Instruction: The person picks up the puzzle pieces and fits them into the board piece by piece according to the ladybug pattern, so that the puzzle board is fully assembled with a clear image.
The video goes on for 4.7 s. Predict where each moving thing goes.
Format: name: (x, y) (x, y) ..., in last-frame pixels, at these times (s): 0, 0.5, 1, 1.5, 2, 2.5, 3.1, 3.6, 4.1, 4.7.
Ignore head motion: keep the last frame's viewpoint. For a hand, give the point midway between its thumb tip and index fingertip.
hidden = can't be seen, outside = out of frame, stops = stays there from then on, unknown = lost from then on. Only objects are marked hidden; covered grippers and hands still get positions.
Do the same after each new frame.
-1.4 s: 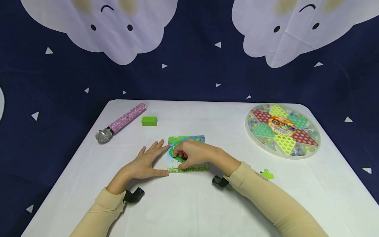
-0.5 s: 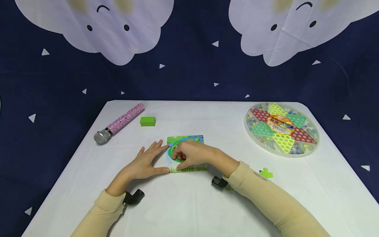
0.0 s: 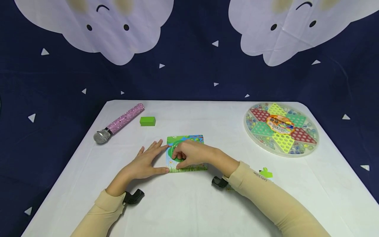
puzzle piece with ladybug legs: hidden (232, 184) (232, 184) (232, 184) (232, 184) (232, 183) (232, 182) (226, 181) (211, 174) (199, 165)
right hand: (175, 165) (182, 161) (198, 159) (217, 167) (225, 181) (230, 186) (231, 186) (226, 184) (211, 176) (199, 167)

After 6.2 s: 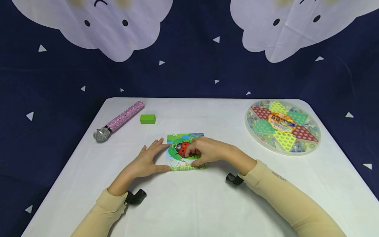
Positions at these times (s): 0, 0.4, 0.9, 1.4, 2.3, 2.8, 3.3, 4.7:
right hand: (190, 162) (187, 164) (185, 165) (185, 165) (192, 158) (223, 152) (258, 163) (267, 180)

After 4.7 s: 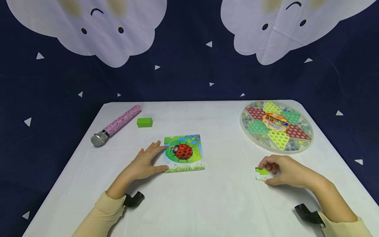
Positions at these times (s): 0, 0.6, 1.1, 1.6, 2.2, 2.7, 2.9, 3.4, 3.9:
lime green and white puzzle piece: (263, 174) (259, 172) (253, 169) (238, 162) (217, 157) (202, 157) (199, 159) (195, 161) (195, 162)
right hand: (263, 178) (260, 175) (253, 172) (240, 164) (221, 159) (206, 160) (202, 161) (198, 164) (197, 164)

